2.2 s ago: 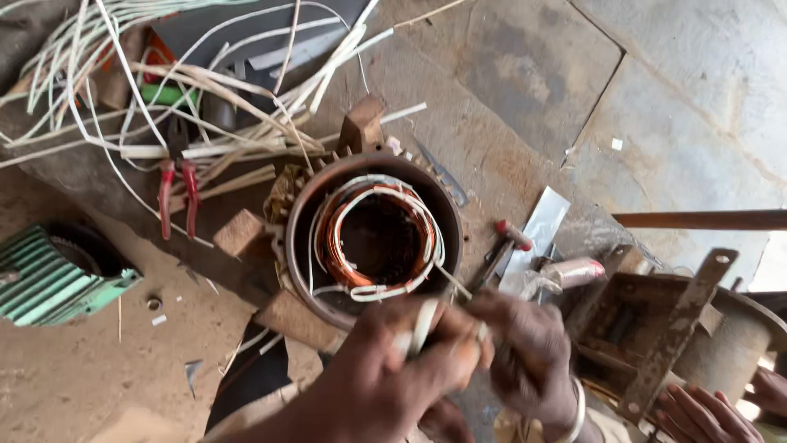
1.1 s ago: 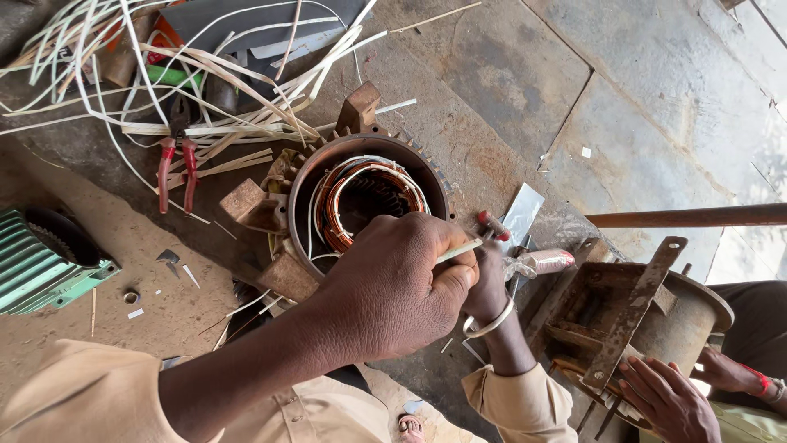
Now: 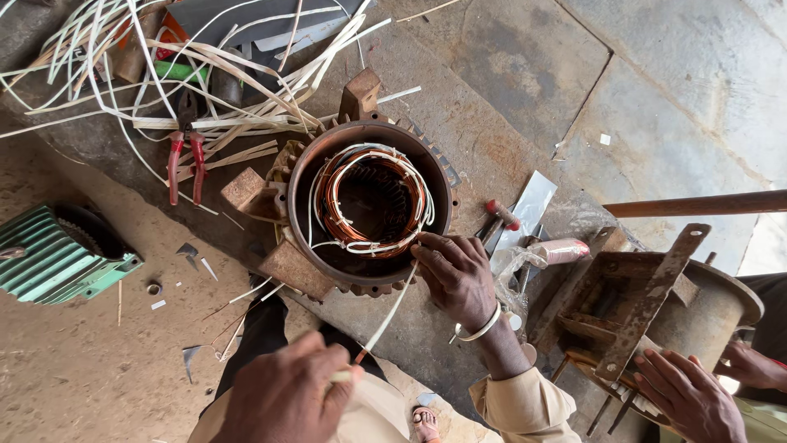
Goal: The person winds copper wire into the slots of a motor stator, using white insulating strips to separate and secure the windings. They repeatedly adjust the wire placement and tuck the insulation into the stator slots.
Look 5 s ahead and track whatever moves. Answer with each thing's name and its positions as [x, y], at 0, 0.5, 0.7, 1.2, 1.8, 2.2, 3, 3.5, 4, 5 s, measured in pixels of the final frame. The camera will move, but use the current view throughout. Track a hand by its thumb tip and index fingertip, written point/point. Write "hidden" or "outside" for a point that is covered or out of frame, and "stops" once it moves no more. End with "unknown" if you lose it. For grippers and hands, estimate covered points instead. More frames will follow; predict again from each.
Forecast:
long white insulating sleeve: [389, 317] [384, 312] [399, 296] [395, 300] [404, 300] [398, 284] [378, 276] [363, 266] stops
short white sleeve piece: [341, 377] [321, 382] [327, 381] [324, 405] [350, 370] [345, 346] [342, 329] [382, 341] [417, 313] [311, 296]
curved white insulating sleeve: hidden hidden hidden hidden hidden [503, 332] [492, 341] [453, 337] [460, 313] [433, 316]
copper lead wire: [359, 357] [354, 356] [368, 360] [368, 375] [390, 365] hidden hidden [323, 344] [323, 344] [294, 347]
left hand: [350, 384]/[340, 375] [346, 375]/[340, 370] [356, 381]/[350, 378] [363, 388]/[347, 393] [388, 374]/[385, 372] [376, 342]/[382, 351] [365, 318]/[368, 341] [405, 353]/[398, 357] [430, 325]/[425, 326] [341, 279]/[346, 303]
right hand: [416, 264]/[414, 245] [415, 264]/[411, 244] [442, 262]/[445, 237] [492, 324]/[494, 314] [456, 255]/[468, 243] [493, 358]/[491, 349] [488, 363]/[487, 364] [419, 377]/[417, 376] [465, 347]/[466, 353] [481, 340]/[478, 339]

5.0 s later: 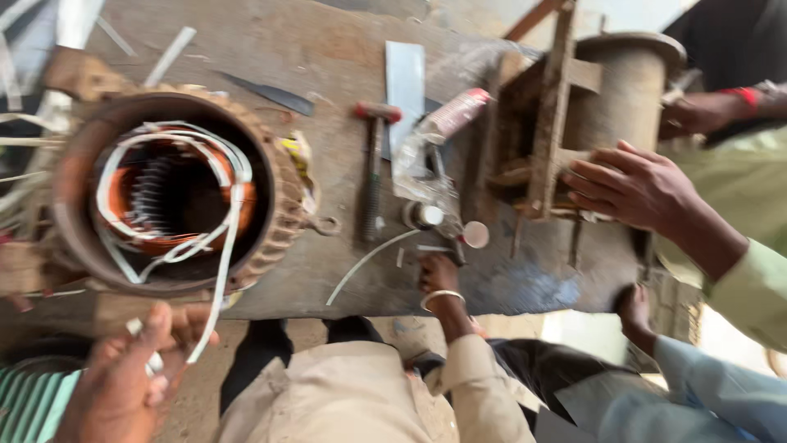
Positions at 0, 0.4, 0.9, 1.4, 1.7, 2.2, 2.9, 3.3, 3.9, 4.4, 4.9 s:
long white insulating sleeve: [225, 265] [218, 247] [175, 306] [145, 289] [130, 281] [247, 248] [201, 248] [229, 222] [191, 116] outside outside
short white sleeve piece: [143, 345] [167, 273] [69, 342] [62, 354] [58, 360] [161, 325] [123, 320] [71, 328] outside outside outside
tiny white sleeve piece: hidden hidden hidden [404, 332] [245, 436] outside [167, 366] [177, 348] hidden hidden hidden
copper lead wire: [154, 401] [141, 409] [232, 337] [292, 290] [295, 302] [301, 326] [269, 277] [262, 255] [263, 240] [279, 237] hidden
left hand: [165, 310]/[207, 323] [211, 270]/[226, 278] [121, 346]/[158, 361] outside [94, 350]/[149, 359] [205, 335]/[216, 350] [156, 321]/[187, 337] [169, 263]/[190, 232] [138, 215]/[161, 200] outside outside
right hand: [427, 257]/[426, 258] [391, 261]/[398, 262] [407, 287]/[415, 275] [413, 336]/[414, 323] [292, 428]/[299, 417] outside [202, 372]/[205, 375] [218, 342]/[227, 344] [211, 225]/[219, 213] [227, 206]/[220, 183] [219, 187]/[217, 178]

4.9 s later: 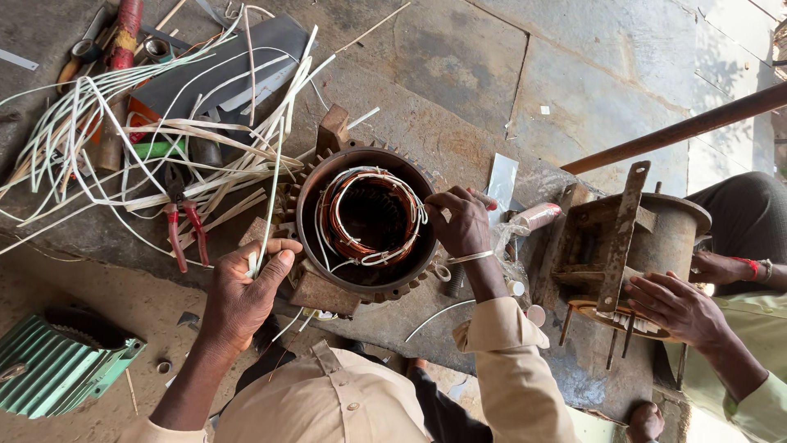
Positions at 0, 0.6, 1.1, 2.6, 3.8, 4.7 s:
long white insulating sleeve: [273, 191] [293, 203] [318, 210] [628, 383] [600, 351] [567, 336]
short white sleeve piece: [252, 263] [266, 271] [291, 281] [494, 268] [467, 279] hidden
copper lead wire: hidden hidden [442, 200] [518, 265] [494, 270] [484, 240]
left hand: [292, 256]/[300, 252] [300, 259]/[312, 261] [312, 269]/[341, 268] [496, 257]/[520, 251] [480, 263]/[499, 256] [460, 229]/[478, 229]
right hand: [429, 208]/[430, 202] [421, 214]/[421, 202] [434, 306]/[435, 294] [605, 365]/[643, 351] [541, 311]/[551, 298] [508, 253]/[515, 242]

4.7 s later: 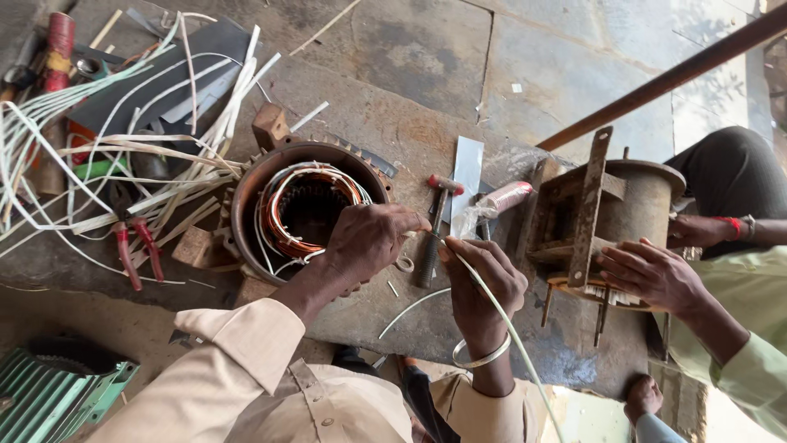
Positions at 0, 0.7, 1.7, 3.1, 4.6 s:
long white insulating sleeve: [510, 330] [532, 263] [389, 208] hidden [313, 335]
short white sleeve piece: hidden hidden [348, 192] hidden [301, 375]
copper lead wire: [435, 235] [410, 216] hidden hidden hidden
left hand: [407, 226]/[425, 225] [377, 210]/[390, 208] [344, 203]/[362, 186] [345, 240]/[341, 228] [289, 362]/[282, 352]
right hand: [446, 248]/[452, 236] [440, 226]/[437, 220] [372, 214]/[369, 208] [371, 220]/[364, 213] [341, 320]/[319, 317]

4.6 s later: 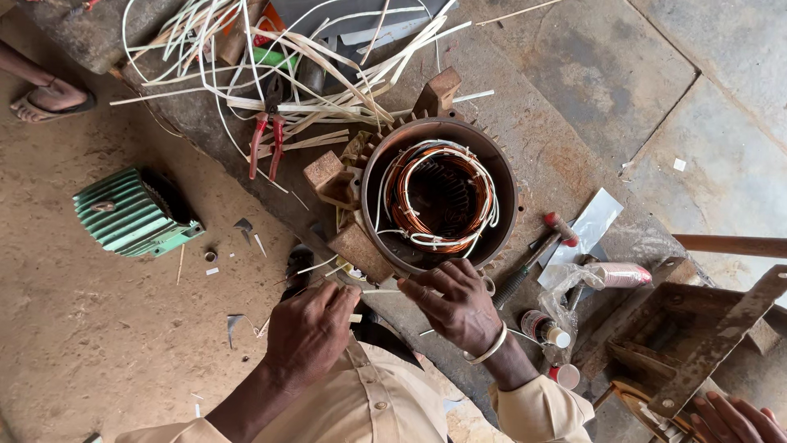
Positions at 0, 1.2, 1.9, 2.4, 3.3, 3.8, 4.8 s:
long white insulating sleeve: [384, 292] [487, 292] [420, 282] [393, 285] [394, 235] [383, 231] [398, 242]
short white sleeve piece: [353, 317] [431, 343] [318, 310] [334, 277] [301, 297] [309, 281] [301, 274]
left hand: [349, 301]/[348, 289] [485, 361]/[474, 366] [362, 308]/[355, 312] [369, 284]/[359, 291] [323, 302]/[320, 296] [326, 278]/[320, 243] [327, 263]/[324, 251]
right hand: [416, 294]/[402, 280] [484, 235]/[488, 223] [473, 237]/[475, 223] [415, 288]/[405, 268] [427, 247]/[409, 237] [399, 226]/[391, 225] [409, 258]/[394, 246]

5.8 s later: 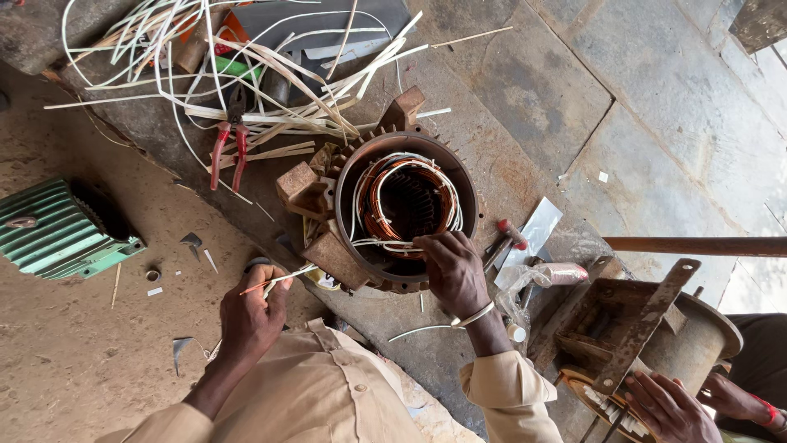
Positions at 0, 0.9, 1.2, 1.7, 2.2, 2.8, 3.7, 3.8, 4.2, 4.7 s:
long white insulating sleeve: [396, 245] [392, 245] [388, 243] [391, 241] [392, 242] [405, 221] stops
short white sleeve piece: [269, 287] [274, 271] [275, 268] [278, 271] stops
copper lead wire: [252, 289] [253, 269] stops
left hand: [288, 277]/[280, 279] [299, 264]/[290, 266] [301, 264]/[292, 266] [301, 265]/[292, 267] [306, 265]/[296, 271] [310, 265]/[302, 272] [313, 265]/[295, 277] stops
right hand: [426, 252]/[416, 239] [423, 269]/[432, 253] [409, 257]/[416, 241] [427, 241]/[429, 230] [441, 243]/[450, 234] [423, 232]/[436, 252] [424, 227]/[429, 231] [424, 227]/[430, 228] [423, 224]/[426, 224] [414, 253]/[435, 253]

